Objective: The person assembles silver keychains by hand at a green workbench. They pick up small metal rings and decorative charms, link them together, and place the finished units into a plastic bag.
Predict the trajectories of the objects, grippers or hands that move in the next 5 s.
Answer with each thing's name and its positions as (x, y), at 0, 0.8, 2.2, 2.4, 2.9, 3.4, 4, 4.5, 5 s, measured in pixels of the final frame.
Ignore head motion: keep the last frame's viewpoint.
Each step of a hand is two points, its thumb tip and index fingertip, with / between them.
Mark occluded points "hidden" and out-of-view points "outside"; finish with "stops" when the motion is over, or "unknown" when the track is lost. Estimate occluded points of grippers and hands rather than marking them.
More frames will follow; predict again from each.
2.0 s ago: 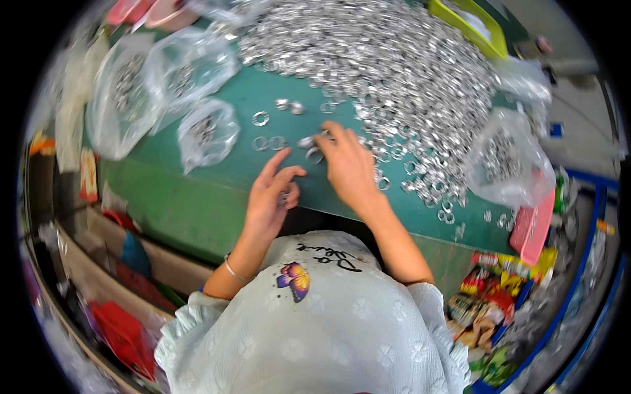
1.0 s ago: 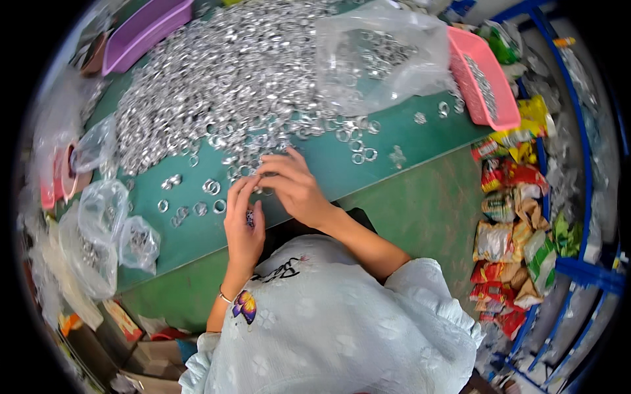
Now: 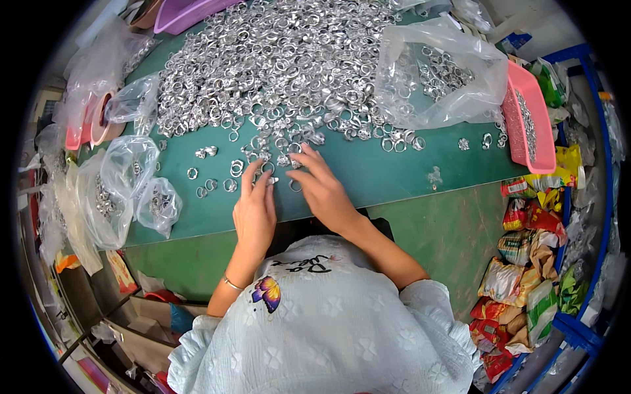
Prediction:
handful of silver rings: hidden hidden (260, 213) (254, 216) (251, 217) (247, 219) (249, 216) (228, 244) (226, 243)
small bunch of silver rings: hidden (317, 148) (318, 179) (314, 175) (291, 166) (282, 171) (268, 186) (173, 187) hidden
ornate silver ring: hidden hidden hidden hidden hidden hidden (253, 196) (230, 220) (230, 217)
left hand: (271, 189)/(272, 174) (280, 190)/(281, 179) (271, 197)/(264, 184) (264, 203)/(258, 188) (258, 200)/(251, 189) (260, 205)/(251, 188) (261, 201)/(254, 189) (233, 227)/(227, 221) (234, 228)/(228, 220)
right hand: (307, 183)/(294, 169) (338, 160)/(323, 149) (319, 161)/(301, 159) (290, 180)/(285, 177) (276, 167)/(278, 161) (277, 174)/(274, 172) (268, 189)/(262, 186) (159, 176)/(161, 188) (127, 187)/(129, 191)

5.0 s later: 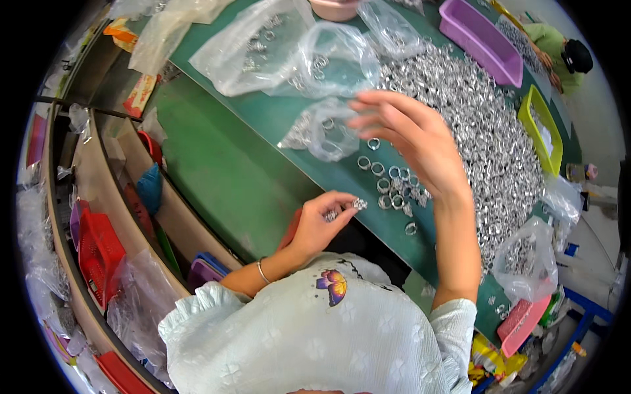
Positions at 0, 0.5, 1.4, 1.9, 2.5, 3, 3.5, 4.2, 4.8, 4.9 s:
handful of silver rings: (331, 215) (377, 235) (367, 223) (358, 211) (370, 210) (334, 178) (282, 135) (347, 187) (385, 220) (386, 222)
ornate silver ring: (360, 204) (405, 232) (400, 210) (380, 207) (391, 199) (286, 78) hidden hidden hidden hidden
ornate silver ring: hidden hidden hidden hidden hidden hidden hidden (436, 211) (423, 219) (418, 220)
left hand: (353, 214)/(354, 203) (396, 241)/(403, 228) (390, 225)/(396, 206) (379, 215)/(384, 197) (396, 210)/(399, 192) (298, 86)/(292, 78) (303, 112)/(308, 96) (392, 215)/(401, 203) (406, 232)/(415, 204) (407, 234)/(417, 208)
right hand: (388, 106)/(360, 99) (410, 236)/(405, 225) (406, 216)/(404, 214) (405, 189)/(407, 189) (412, 201)/(403, 207) (409, 207)/(401, 204) (434, 218)/(422, 194) (424, 212)/(436, 202) (434, 217)/(424, 220) (428, 217)/(417, 220)

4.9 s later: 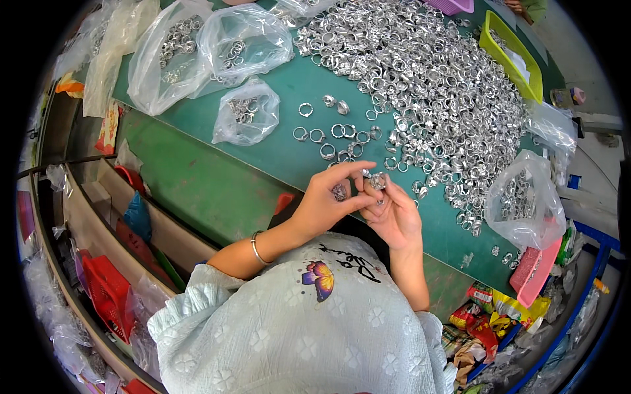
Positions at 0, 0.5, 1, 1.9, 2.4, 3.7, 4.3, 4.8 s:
handful of silver rings: (339, 192) (183, 97) (318, 199) (142, 104) (318, 192) (334, 220) (325, 208) (315, 211)
ornate silver ring: hidden hidden (374, 133) (373, 135) (351, 178) hidden hidden hidden
left hand: (368, 200)/(372, 168) (177, 65)/(185, 57) (342, 190)/(351, 177) (159, 74)/(145, 61) (348, 194)/(349, 170) (354, 198)/(366, 196) (337, 185)/(349, 182) (329, 188)/(339, 182)
right hand: (389, 176)/(376, 182) (373, 180)/(364, 178) (370, 164)/(373, 157) (366, 148)/(371, 144) (364, 178)/(353, 181) (390, 164)/(393, 162) (377, 106)/(367, 119) (359, 64)/(345, 77)

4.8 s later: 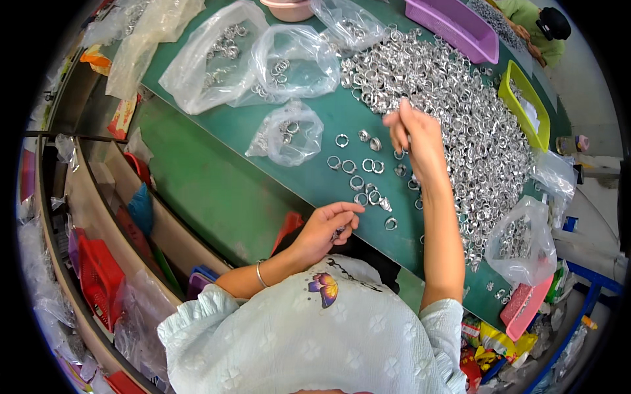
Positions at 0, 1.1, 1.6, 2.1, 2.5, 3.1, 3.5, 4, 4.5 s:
handful of silver rings: (336, 234) hidden (333, 203) (340, 213) (336, 208) (333, 216) (342, 219) (340, 216) (329, 210)
patterned silver band ring: (341, 141) (341, 139) (365, 193) (369, 202) (367, 196) hidden hidden hidden hidden
left hand: (352, 215)/(361, 211) (359, 213)/(368, 208) (359, 197)/(366, 181) (368, 214)/(372, 190) (361, 206)/(365, 185) (353, 204)/(363, 190) (361, 210)/(367, 199) (357, 207)/(361, 195) (347, 202)/(352, 191)
right hand: (398, 107)/(382, 115) (346, 151)/(348, 134) (366, 205)/(369, 186) (389, 192)/(365, 186) (378, 207)/(368, 178) (391, 200)/(381, 191) (422, 173)/(416, 167) (370, 148)/(374, 142) (378, 126)/(374, 129)

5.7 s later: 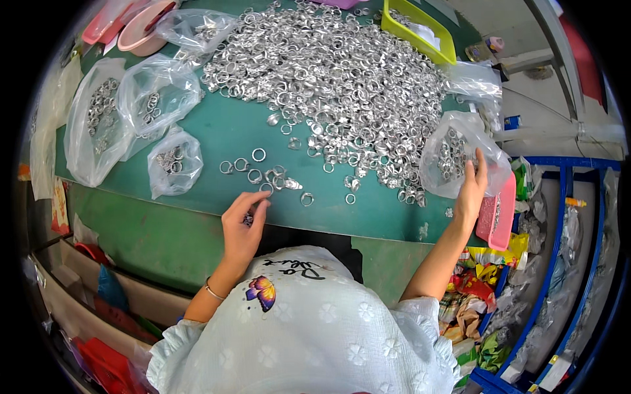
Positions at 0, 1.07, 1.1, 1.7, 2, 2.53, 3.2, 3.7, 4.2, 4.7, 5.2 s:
handful of silver rings: (248, 219) (285, 221) (287, 220) (293, 209) (287, 205) (291, 209) (296, 219) (290, 220) (286, 225) (287, 223) (288, 220)
silver flower ring: hidden (346, 185) (346, 185) (337, 187) (333, 181) (326, 197) (327, 211) (345, 194) hidden hidden hidden
left hand: (264, 204)/(268, 193) (285, 188)/(312, 193) (284, 186)/(314, 192) (278, 183)/(312, 180) (278, 183)/(311, 178) (280, 194)/(309, 179) (285, 203)/(315, 186) (286, 200)/(307, 194) (291, 210)/(304, 197) (303, 215)/(311, 204) (307, 216)/(314, 205)
right hand: (466, 161)/(473, 148) (343, 193)/(344, 175) (343, 194)/(343, 176) (334, 198)/(337, 180) (333, 189)/(336, 174) (324, 208)/(326, 188) (316, 214)/(311, 203) (343, 200)/(336, 187) (461, 180)/(463, 168) (469, 174)/(472, 165) (332, 190)/(339, 187)

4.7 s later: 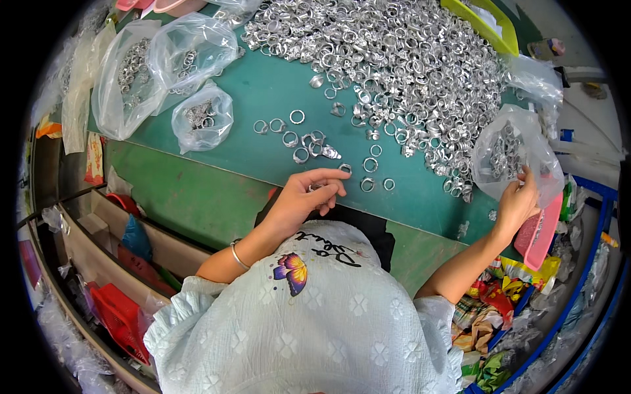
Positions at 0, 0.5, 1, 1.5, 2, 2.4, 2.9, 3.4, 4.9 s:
handful of silver rings: (318, 193) (320, 191) (321, 190) (321, 197) (314, 193) (335, 204) (345, 200) (346, 199) (316, 205)
silver flower ring: (370, 164) (370, 164) (355, 178) (362, 184) (464, 176) hidden hidden hidden hidden
silver flower ring: hidden hidden hidden hidden hidden (407, 150) (393, 179) hidden hidden
left hand: (337, 188)/(347, 177) (341, 189)/(351, 178) (345, 192)/(353, 187) (346, 199)/(350, 191) (341, 195)/(344, 187) (354, 206)/(365, 190) (361, 181)/(373, 175) (359, 178)/(371, 188) (335, 178)/(345, 186)
right hand: (520, 176)/(525, 166) (373, 166)/(380, 163) (362, 192)/(376, 176) (352, 198)/(357, 173) (457, 171)/(472, 162) (410, 161)/(417, 150) (393, 179)/(388, 172) (423, 163)/(430, 155) (415, 157)/(420, 150)

